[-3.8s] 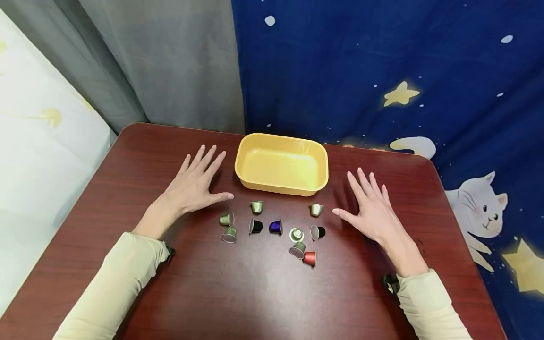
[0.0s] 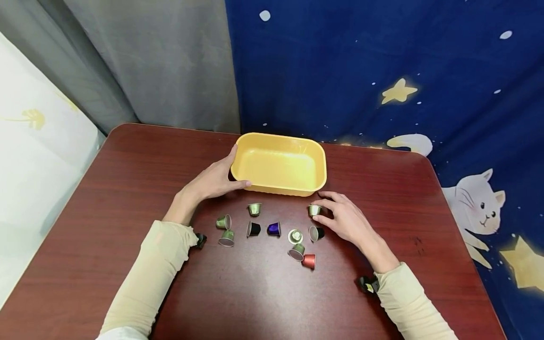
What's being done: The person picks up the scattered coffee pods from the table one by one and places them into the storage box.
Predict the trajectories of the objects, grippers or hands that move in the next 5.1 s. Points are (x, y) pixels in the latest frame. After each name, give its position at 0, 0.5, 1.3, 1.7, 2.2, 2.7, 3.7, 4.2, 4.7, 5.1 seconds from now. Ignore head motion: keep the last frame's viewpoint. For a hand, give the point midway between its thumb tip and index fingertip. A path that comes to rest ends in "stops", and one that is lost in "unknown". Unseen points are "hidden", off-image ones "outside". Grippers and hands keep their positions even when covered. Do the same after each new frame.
green coffee pod: (314, 210) (315, 212) (320, 208) (322, 207) (324, 201) (325, 193) (324, 179) (320, 174) (316, 171) (311, 168)
right hand: (309, 212) (310, 213) (314, 211) (317, 210) (318, 204) (318, 196) (317, 182) (314, 176) (310, 172) (305, 170)

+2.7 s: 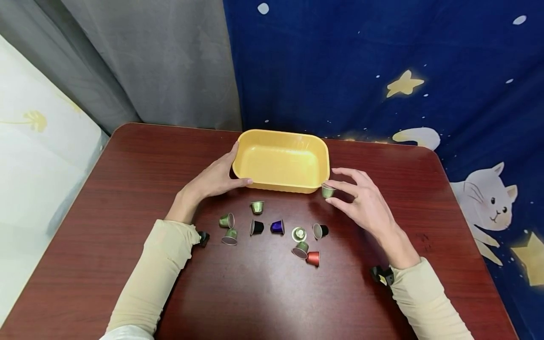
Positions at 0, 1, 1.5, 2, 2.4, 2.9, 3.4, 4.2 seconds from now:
green coffee pod: (328, 191) (326, 177) (323, 171) (318, 168) (314, 165) (307, 164) (302, 163) (297, 163)
right hand: (321, 193) (320, 179) (316, 173) (313, 170) (307, 168) (301, 166) (296, 165) (290, 164)

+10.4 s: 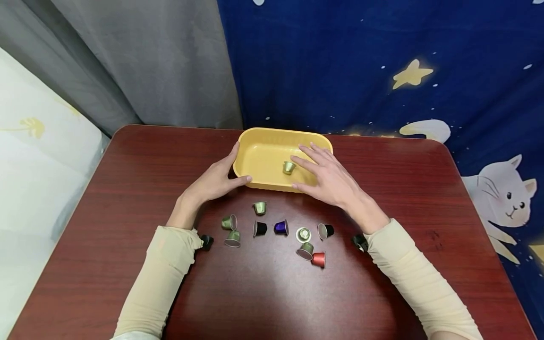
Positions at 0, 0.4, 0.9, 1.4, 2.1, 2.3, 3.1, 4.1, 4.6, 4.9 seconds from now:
right hand: (287, 172) (290, 178) (294, 184) (300, 190) (308, 196) (311, 197) (322, 205) (325, 220) (322, 230) (321, 234)

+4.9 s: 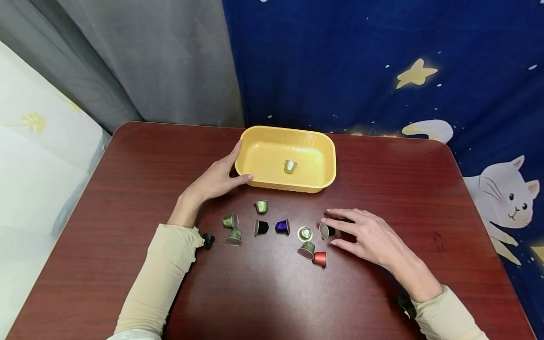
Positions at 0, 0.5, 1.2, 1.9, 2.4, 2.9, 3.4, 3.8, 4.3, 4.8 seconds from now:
black coffee pod: (327, 230) (328, 232) (326, 231) (326, 232) (326, 230) (326, 229) (326, 224) (327, 222) (329, 211) (330, 202)
right hand: (323, 234) (323, 236) (321, 235) (319, 234) (319, 233) (320, 232) (321, 227) (322, 224) (324, 213) (325, 205)

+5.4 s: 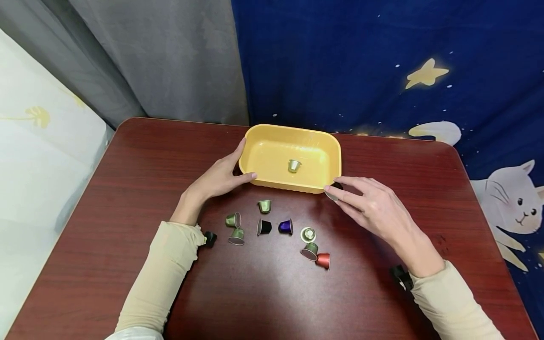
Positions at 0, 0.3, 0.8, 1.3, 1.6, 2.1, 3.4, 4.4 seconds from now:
black coffee pod: (334, 192) (332, 185) (328, 180) (326, 170) (325, 170) (324, 167) (313, 161) hidden
right hand: (326, 197) (324, 192) (321, 187) (320, 177) (318, 176) (317, 173) (305, 166) (302, 164)

